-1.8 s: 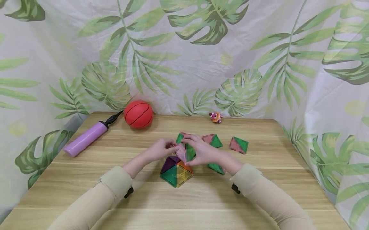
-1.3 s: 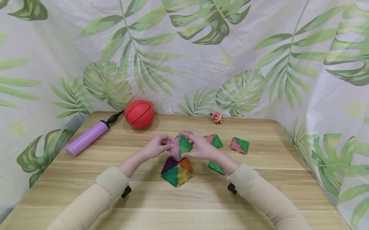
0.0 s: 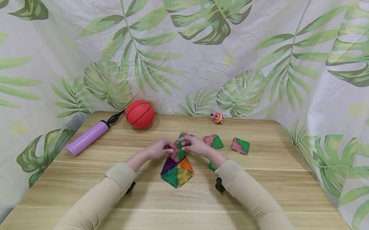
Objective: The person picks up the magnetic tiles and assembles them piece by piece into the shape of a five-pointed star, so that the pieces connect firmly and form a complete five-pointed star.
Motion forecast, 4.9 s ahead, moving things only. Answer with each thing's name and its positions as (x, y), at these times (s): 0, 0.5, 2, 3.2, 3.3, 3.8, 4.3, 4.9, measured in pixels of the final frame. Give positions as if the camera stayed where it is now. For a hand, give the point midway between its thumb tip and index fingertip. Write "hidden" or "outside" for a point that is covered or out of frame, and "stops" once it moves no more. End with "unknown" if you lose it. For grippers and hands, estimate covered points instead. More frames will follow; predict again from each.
multicolored pentagonal magnetic tile base: (177, 172) (177, 172) (190, 177) stops
pink and green magnetic tile pair: (178, 151) (178, 154) (175, 169) stops
pink and green magnetic tile pair: (213, 166) (213, 166) (213, 158) (188, 149) (188, 149) (189, 149) (190, 156) (188, 159)
left hand: (167, 150) (170, 145) (160, 164) (175, 146) (175, 146) (180, 141) (180, 148) (180, 150)
right hand: (174, 144) (184, 141) (203, 157) (184, 140) (186, 140) (188, 141) (188, 148) (192, 144)

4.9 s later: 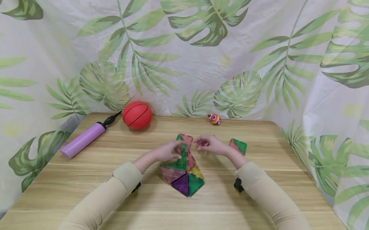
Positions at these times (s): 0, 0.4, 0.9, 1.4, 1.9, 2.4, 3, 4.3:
multicolored pentagonal magnetic tile base: (188, 180) (188, 181) (192, 178) (194, 176) stops
pink and green magnetic tile pair: (172, 172) (173, 173) (176, 178) (181, 182) (183, 184) stops
pink and green magnetic tile pair: (186, 160) (186, 160) (184, 162) (182, 164) (182, 166) stops
pink and green magnetic tile pair: (211, 141) (211, 142) (210, 142) (213, 143) (214, 143) (214, 143) (206, 141) (192, 152)
left hand: (178, 151) (179, 151) (177, 154) (172, 156) (170, 158) (171, 161) (173, 148) (182, 144)
right hand: (189, 145) (204, 136) (204, 140) (206, 142) (208, 143) (209, 138) (201, 134) (188, 145)

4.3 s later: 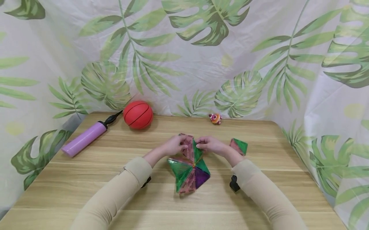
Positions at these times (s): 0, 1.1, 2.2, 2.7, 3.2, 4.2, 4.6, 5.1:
pink and green magnetic tile pair: (186, 183) (187, 185) (196, 184) (197, 185) (200, 183) stops
pink and green magnetic tile pair: (180, 167) (178, 170) (178, 178) (179, 180) (181, 182) stops
pink and green magnetic tile pair: (193, 151) (188, 156) (180, 162) (180, 163) (179, 164) stops
pink and green magnetic tile pair: (239, 146) (238, 147) (233, 148) (234, 147) (229, 144) (192, 146) (192, 151) (190, 155)
left hand: (182, 144) (181, 149) (165, 156) (165, 158) (163, 160) (182, 139) (181, 145) (178, 150)
right hand: (189, 145) (223, 141) (225, 146) (226, 145) (223, 137) (190, 138) (188, 144) (186, 148)

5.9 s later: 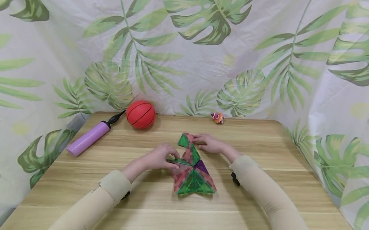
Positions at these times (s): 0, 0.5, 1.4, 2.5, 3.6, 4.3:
multicolored pentagonal magnetic tile base: (197, 171) (196, 166) (195, 165) (196, 162) stops
pink and green magnetic tile pair: (204, 182) (204, 177) (205, 174) (209, 162) stops
pink and green magnetic tile pair: (184, 182) (185, 181) (188, 180) (204, 174) (207, 173) (207, 173)
pink and green magnetic tile pair: (180, 166) (180, 166) (177, 167) (185, 174) stops
pink and green magnetic tile pair: (191, 155) (188, 152) (186, 152) (183, 159) stops
pink and green magnetic tile pair: (187, 140) (201, 141) (213, 145) (210, 138) (195, 140) (195, 139)
left hand: (172, 163) (170, 164) (178, 145) (171, 155) (180, 138) (184, 138)
right hand: (189, 143) (204, 145) (207, 143) (203, 137) (187, 137) (188, 133)

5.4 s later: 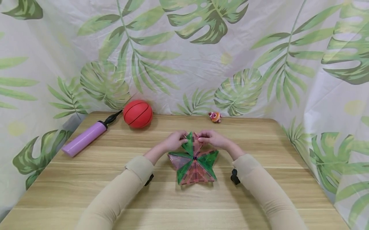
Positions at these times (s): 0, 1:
left hand: (182, 139) (165, 150)
right hand: (191, 139) (207, 146)

